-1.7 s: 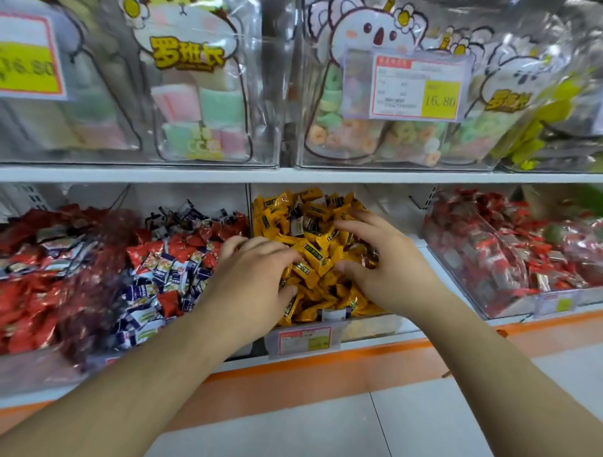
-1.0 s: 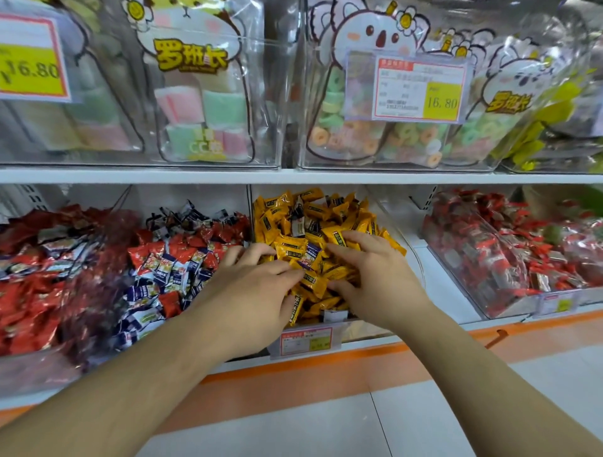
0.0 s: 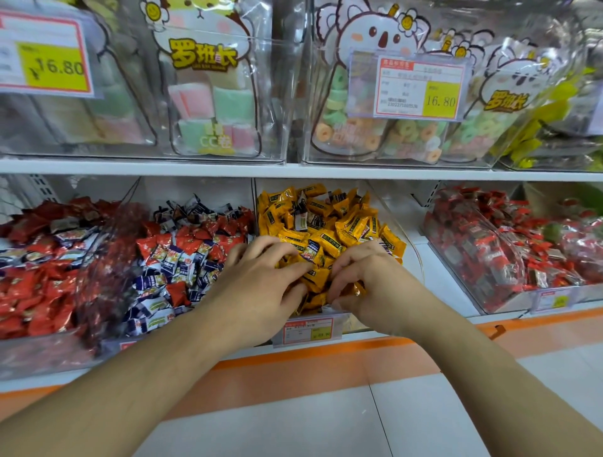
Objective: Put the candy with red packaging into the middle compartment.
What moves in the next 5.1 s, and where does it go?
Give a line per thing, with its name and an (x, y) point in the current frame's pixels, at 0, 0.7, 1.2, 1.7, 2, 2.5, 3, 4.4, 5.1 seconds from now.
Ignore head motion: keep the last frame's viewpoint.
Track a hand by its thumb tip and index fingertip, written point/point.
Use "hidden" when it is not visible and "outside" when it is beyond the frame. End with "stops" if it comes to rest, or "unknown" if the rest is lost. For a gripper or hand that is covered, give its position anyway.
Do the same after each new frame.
blue and white wrapped candy: (331, 307) (314, 276) (221, 274) hidden hidden hidden hidden hidden hidden
blue and white wrapped candy: (311, 251) (311, 251) (311, 251) (311, 251) (311, 251) (321, 256) (263, 261) hidden hidden
blue and white wrapped candy: (384, 245) (384, 245) (384, 245) (384, 245) (384, 245) (384, 245) (384, 245) (354, 232) hidden
left hand: (306, 281)/(313, 260) (278, 284)/(281, 267) (228, 267)/(225, 262) (303, 261)/(307, 234) (304, 275)/(305, 263) (303, 276)/(306, 260) (267, 264)/(265, 252) (298, 278)/(302, 244) (220, 263)/(229, 242)
right hand: (331, 307)/(327, 303) (320, 262)/(323, 274) (319, 237)/(310, 246) (313, 262)/(308, 250) (320, 259)/(308, 241) (322, 264)/(323, 256) (270, 269)/(274, 241) (370, 218)/(367, 240) (347, 237)/(336, 236)

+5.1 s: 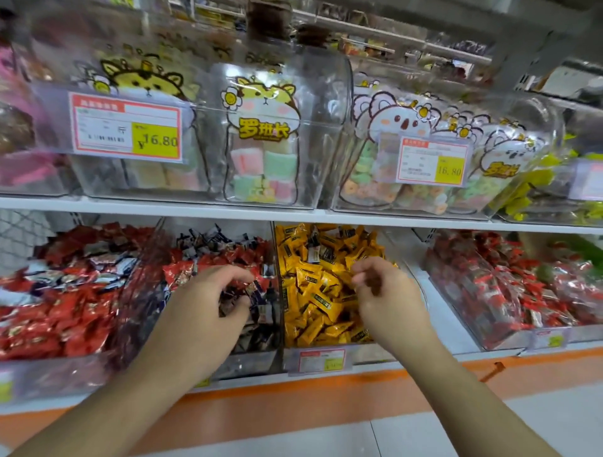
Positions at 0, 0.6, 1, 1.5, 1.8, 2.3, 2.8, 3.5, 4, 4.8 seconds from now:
blue and white wrapped candy: hidden hidden (383, 285) (290, 298) hidden hidden hidden hidden hidden hidden
blue and white wrapped candy: (314, 254) (314, 254) (314, 254) (314, 254) (314, 254) (314, 255) (326, 258) (280, 293) hidden hidden
left hand: (250, 294)/(259, 275) (326, 320)/(319, 297) (319, 323)/(325, 299) (284, 300)/(282, 298) (281, 297)/(287, 265) (298, 307)/(302, 275) (300, 313)/(302, 280) (276, 296)/(275, 290) (301, 305)/(303, 264) (302, 320)/(304, 278)
right hand: (362, 274)/(351, 272) (376, 290)/(365, 284) (396, 278)/(392, 283) (308, 288)/(299, 288) (334, 270)/(326, 266) (317, 257)/(317, 245) (331, 260)/(328, 249) (297, 292)/(293, 281) (342, 272)/(332, 265) (337, 255)/(330, 256)

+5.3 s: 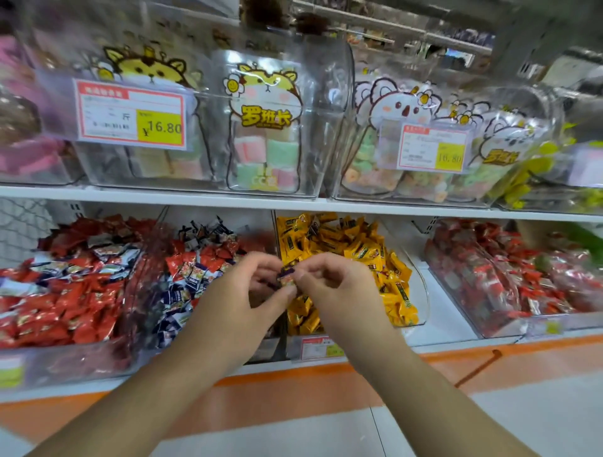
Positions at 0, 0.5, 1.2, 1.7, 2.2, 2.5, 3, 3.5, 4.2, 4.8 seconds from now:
blue and white wrapped candy: hidden hidden (316, 233) (317, 254) (255, 281) hidden hidden hidden hidden hidden
blue and white wrapped candy: hidden hidden hidden hidden hidden hidden hidden hidden (372, 270) (292, 286)
left hand: (295, 286)/(289, 266) (281, 293)/(289, 262) (303, 298)/(303, 255) (296, 295)/(299, 253) (260, 297)/(260, 269) (259, 293)/(274, 262) (309, 317)/(307, 274) (307, 319)/(307, 275) (308, 319)/(309, 279) (288, 280)/(288, 272)
right hand: (301, 273)/(295, 278) (336, 270)/(325, 269) (312, 237)/(312, 225) (320, 261)/(317, 250) (284, 282)/(281, 283) (330, 294)/(320, 285) (370, 293)/(367, 267) (371, 281)/(354, 273) (381, 275)/(380, 277) (308, 285)/(302, 280)

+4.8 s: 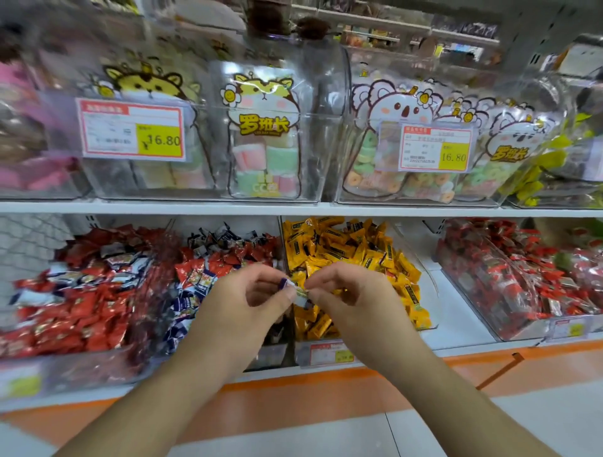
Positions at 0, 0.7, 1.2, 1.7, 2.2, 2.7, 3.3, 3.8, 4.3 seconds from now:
blue and white wrapped candy: hidden hidden hidden hidden (371, 293) (370, 298) (358, 279) hidden hidden
left hand: (292, 286)/(292, 278) (328, 302)/(335, 285) (373, 292)/(366, 283) (389, 297)/(389, 290) (372, 307)/(350, 305) (377, 308)/(364, 291) (361, 297)/(364, 250) (260, 310)/(242, 272) (365, 277)/(360, 259)
right hand: (312, 291)/(306, 286) (402, 286)/(386, 269) (413, 283)/(407, 266) (411, 287)/(401, 275) (391, 294)/(384, 292) (371, 298)/(376, 298) (370, 281)/(371, 288) (340, 285)/(329, 284) (425, 279)/(425, 258)

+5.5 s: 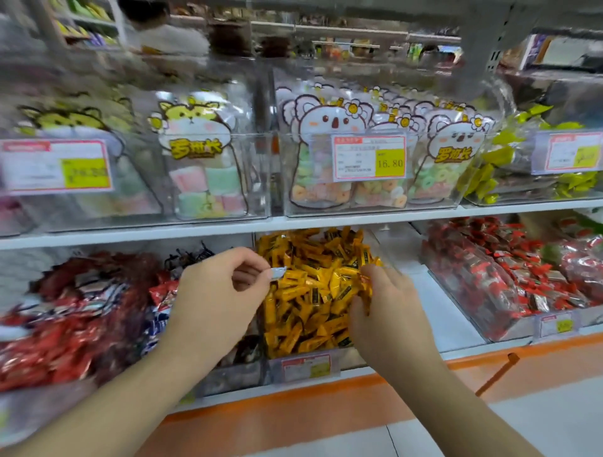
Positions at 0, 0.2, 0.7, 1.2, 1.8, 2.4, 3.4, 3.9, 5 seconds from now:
left hand: (269, 273)/(272, 275) (210, 306)/(208, 298) (308, 290)/(314, 266) (357, 304)/(363, 286) (351, 305)/(360, 293) (353, 304)/(360, 284) (218, 322)/(226, 296) (277, 339)/(285, 320) (290, 350)/(289, 316)
right hand: (361, 294)/(363, 265) (320, 303)/(324, 277) (385, 300)/(377, 283) (391, 294)/(385, 279) (373, 283)/(349, 270) (370, 280)/(361, 275) (327, 314)/(303, 301) (313, 320)/(306, 293) (332, 340)/(329, 284)

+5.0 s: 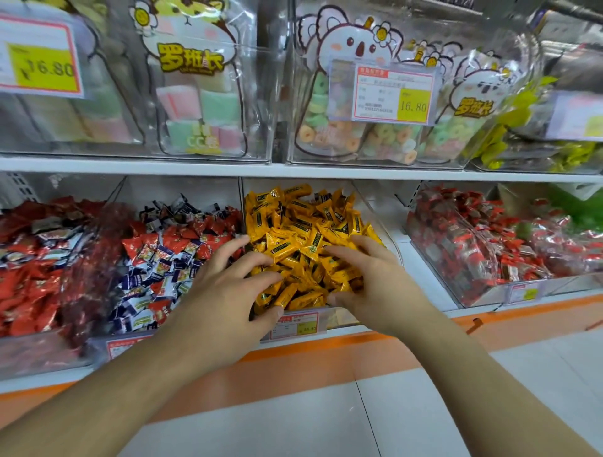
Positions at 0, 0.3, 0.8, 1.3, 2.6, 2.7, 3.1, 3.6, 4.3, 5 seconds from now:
left hand: (288, 305)/(286, 272) (287, 304)/(285, 274) (287, 306)/(286, 275) (364, 270)/(368, 249) (320, 262)/(321, 243) (319, 262)/(319, 241) (327, 271)/(318, 246) (302, 247)/(298, 228) (298, 249)/(295, 234) (299, 251)/(295, 247)
right hand: (327, 298)/(327, 244) (341, 262)/(345, 232) (393, 250)/(381, 230) (406, 268)/(385, 259) (402, 267)/(383, 260) (402, 268)/(383, 259) (392, 263)/(379, 253) (332, 219)/(330, 198) (320, 250)/(299, 233) (307, 203)/(306, 205)

